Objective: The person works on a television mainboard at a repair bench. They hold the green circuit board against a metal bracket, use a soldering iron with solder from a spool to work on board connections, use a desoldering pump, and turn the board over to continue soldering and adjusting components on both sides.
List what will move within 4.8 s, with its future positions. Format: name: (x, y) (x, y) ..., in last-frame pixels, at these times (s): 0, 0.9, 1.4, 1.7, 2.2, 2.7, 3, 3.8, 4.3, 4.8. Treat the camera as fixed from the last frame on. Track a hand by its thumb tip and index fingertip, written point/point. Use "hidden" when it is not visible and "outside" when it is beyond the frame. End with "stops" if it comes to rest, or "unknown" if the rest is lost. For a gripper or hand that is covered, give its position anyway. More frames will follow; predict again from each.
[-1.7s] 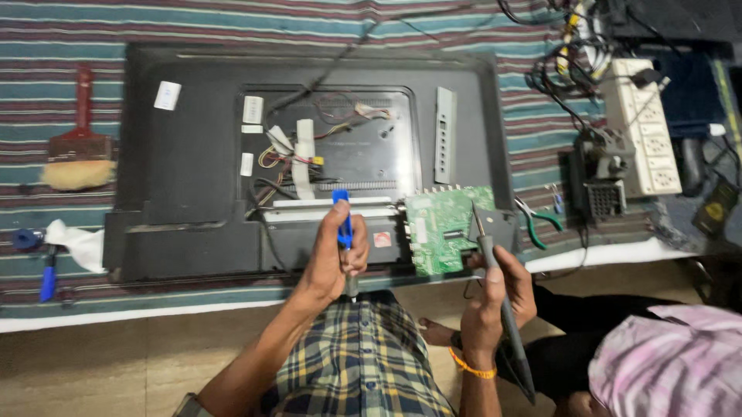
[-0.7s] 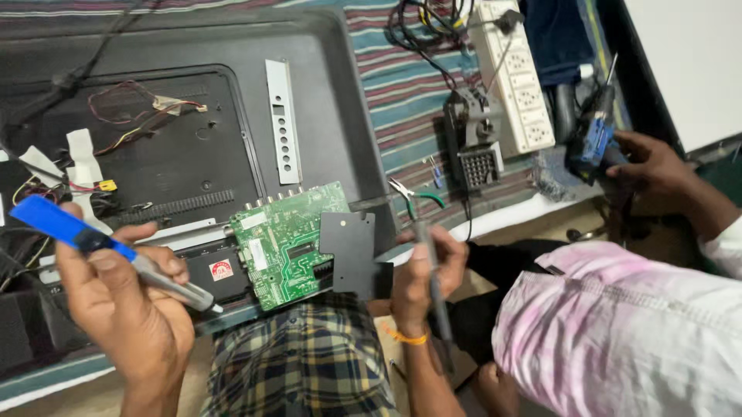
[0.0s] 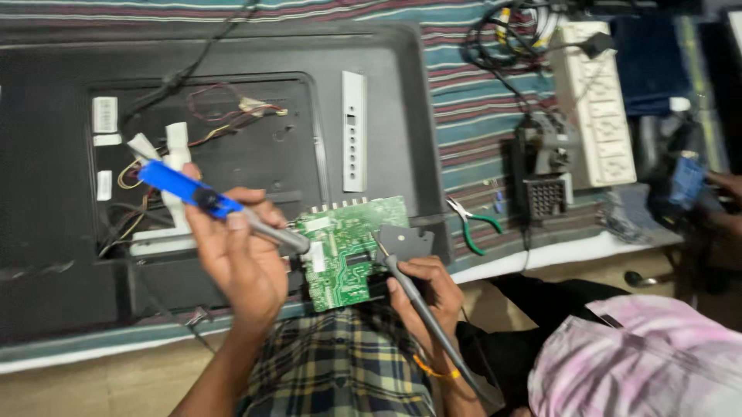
blue and silver desoldering pump: (230, 211) (320, 161) (530, 141) (527, 147) (529, 143) (525, 141) (523, 134) (440, 279) (422, 321) (208, 229)
gray soldering iron: (420, 307) (526, 264) (550, 254) (549, 242) (561, 242) (562, 271) (563, 281) (571, 193) (578, 207) (423, 306)
left hand: (236, 213)/(183, 175) (354, 186)/(344, 145) (543, 147)/(570, 110) (521, 159)/(538, 132) (526, 153)/(538, 133) (520, 155)/(537, 131) (532, 154)/(538, 121) (461, 297)/(487, 259) (441, 346)/(458, 315) (222, 236)/(184, 199)
right hand: (391, 280)/(401, 266) (519, 239)/(519, 225) (546, 209)/(551, 210) (545, 205)/(546, 209) (542, 202)/(537, 200) (559, 239)/(552, 232) (584, 270)/(567, 269) (590, 198)/(571, 190) (606, 199)/(587, 196) (399, 285)/(410, 272)

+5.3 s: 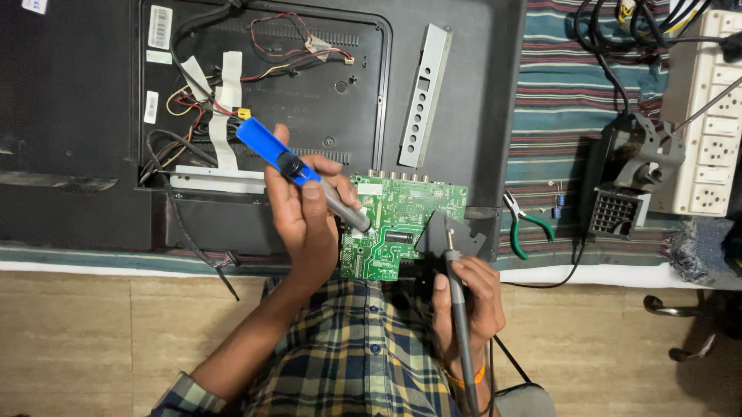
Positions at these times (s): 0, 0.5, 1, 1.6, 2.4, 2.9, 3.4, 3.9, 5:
blue and silver desoldering pump: (305, 177) (324, 161) (329, 159) (330, 159) (334, 157) (333, 157) (336, 160) (339, 162) (253, 160)
gray soldering iron: (458, 307) (440, 293) (439, 293) (439, 292) (443, 291) (444, 291) (442, 290) (443, 291) (461, 302)
left hand: (310, 183)/(281, 134) (340, 170)/(302, 119) (343, 170)/(309, 122) (343, 169)/(313, 122) (347, 168)/(319, 121) (347, 168)/(317, 122) (350, 170)/(324, 126) (355, 173)/(327, 128) (143, 154)/(253, 191)
right hand: (441, 273)/(457, 265) (417, 262)/(431, 257) (415, 262)/(429, 257) (415, 261)/(429, 256) (419, 261)/(433, 259) (419, 262)/(433, 256) (418, 262)/(432, 254) (418, 261)/(433, 253) (435, 267)/(452, 261)

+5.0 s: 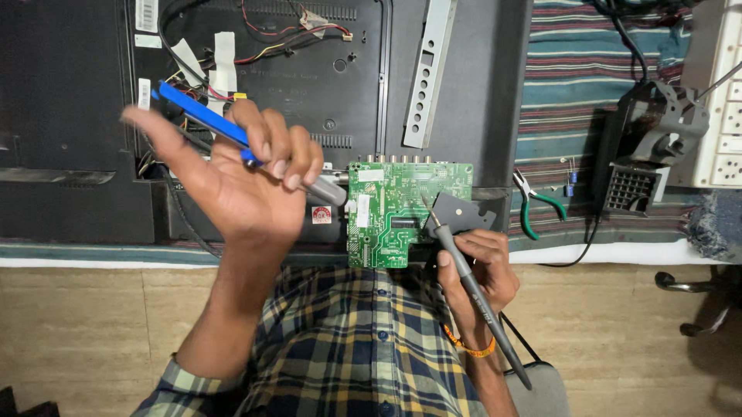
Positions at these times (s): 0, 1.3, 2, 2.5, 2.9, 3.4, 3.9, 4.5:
blue and silver desoldering pump: (249, 145) (341, 158) (339, 156) (345, 157) (351, 160) (277, 137) (299, 138) (343, 149)
gray soldering iron: (471, 284) (451, 279) (450, 277) (450, 278) (449, 278) (474, 284) (451, 283) (463, 292)
left hand: (134, 143)/(251, 178) (352, 172)/(323, 114) (352, 172)/(323, 118) (356, 174)/(331, 119) (364, 178)/(342, 129) (156, 131)/(269, 133) (263, 106)/(290, 87) (357, 163)/(318, 105)
right hand: (443, 250)/(460, 243) (425, 251)/(439, 243) (424, 249)/(437, 242) (421, 250)/(437, 242) (421, 250)/(436, 242) (450, 252)/(467, 244) (423, 253)/(437, 243) (435, 259)/(449, 252)

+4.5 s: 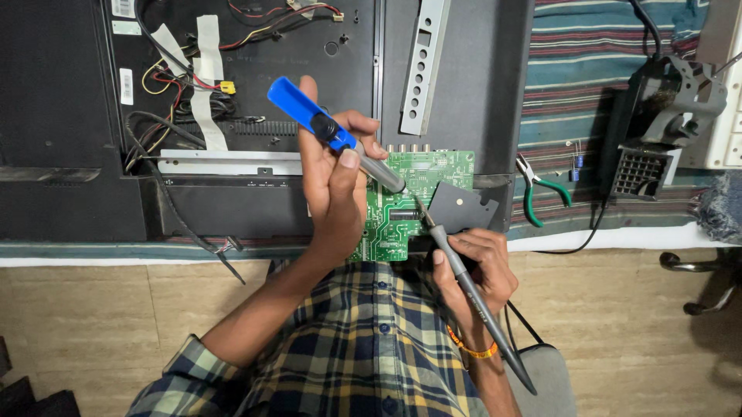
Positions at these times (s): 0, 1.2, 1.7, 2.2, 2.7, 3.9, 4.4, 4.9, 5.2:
blue and silver desoldering pump: (337, 138) (345, 141) (348, 148) (358, 182) (279, 144) (353, 142) (359, 147) (371, 174) (287, 141)
gray soldering iron: (466, 281) (461, 276) (462, 277) (462, 279) (471, 291) (465, 291) (465, 293) (464, 295) (478, 301)
left hand: (352, 152)/(309, 91) (358, 157)/(328, 99) (362, 162)/(332, 109) (374, 193)/(344, 147) (186, 102)/(269, 140) (366, 152)/(329, 93) (375, 160)/(339, 99) (387, 180)/(358, 129) (206, 143)/(260, 100)

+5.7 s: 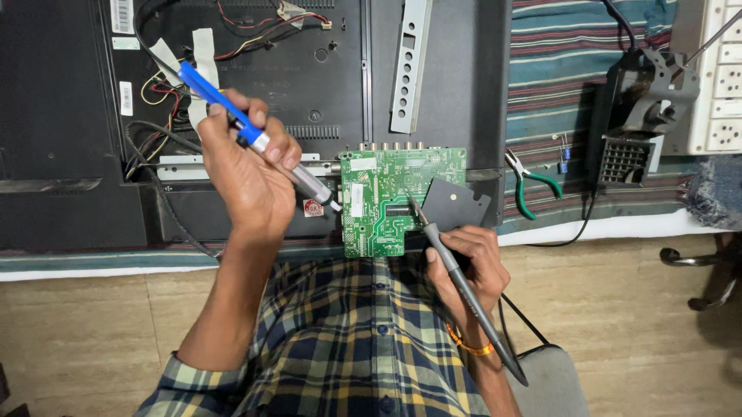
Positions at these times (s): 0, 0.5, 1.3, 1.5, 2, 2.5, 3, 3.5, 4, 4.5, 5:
blue and silver desoldering pump: (257, 139) (513, 47) (540, 117) stops
gray soldering iron: (459, 278) (562, 285) outside (722, 127) (697, 118) stops
green TV mainboard with black backing plate: (400, 199) (400, 199) (400, 199) (400, 199) (399, 200) (403, 224) (349, 209) (346, 221) (351, 223) (359, 221) (351, 211)
left hand: (211, 105)/(238, 104) (515, 66)/(545, 4) (348, 129)/(339, 99) (304, 171)/(296, 150) (353, 196)/(334, 161) (289, 188)/(310, 160) (283, 141)/(302, 138) (291, 167)/(314, 155) (306, 169)/(323, 158) (311, 166)/(327, 156) (290, 154)/(308, 144)
right hand: (431, 248)/(445, 240) (539, 232)/(559, 227) (699, 114)/(697, 123) (669, 105)/(676, 115) (482, 192)/(478, 178) (472, 237)/(494, 203) (402, 253)/(387, 243) (376, 226)/(378, 207) (379, 223)/(382, 211) (380, 223)/(383, 212) (382, 221)/(389, 211)

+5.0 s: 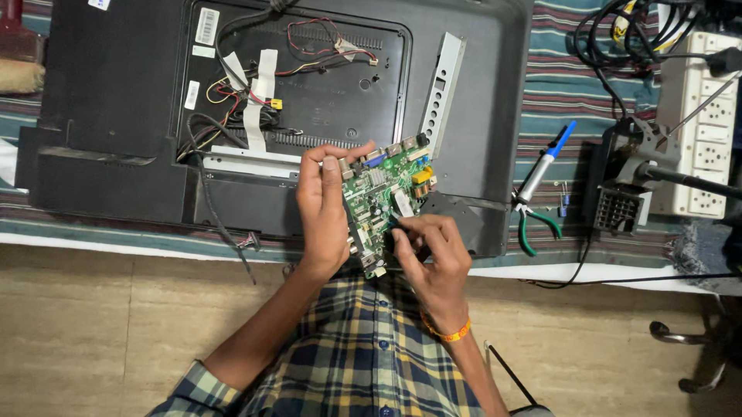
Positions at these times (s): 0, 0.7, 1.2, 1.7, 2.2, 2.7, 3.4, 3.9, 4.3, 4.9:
green TV mainboard with black backing plate: (385, 204) (386, 199) (378, 203) (384, 201) (388, 196) (391, 194) (387, 197) (389, 200) (390, 198) (427, 202)
small black capacitor: (393, 222) (393, 216) (546, 186) (545, 140) (544, 77) stops
left hand: (329, 158)/(346, 153) (326, 164)/(340, 157) (314, 161)/(328, 159) (324, 158)/(338, 155) (337, 158)/(351, 154) (346, 155)/(358, 150) (338, 151)/(352, 150) (340, 148)/(353, 147) (341, 146)/(354, 146) (318, 140)/(364, 139)
right hand: (399, 232)/(406, 223) (389, 225)/(403, 214) (551, 188)/(556, 185) (451, 185)/(458, 182) (386, 220)/(388, 203) (389, 213)/(395, 200) (384, 212)/(389, 199) (385, 210)/(391, 198) (388, 206)/(394, 196) (453, 243)/(477, 210)

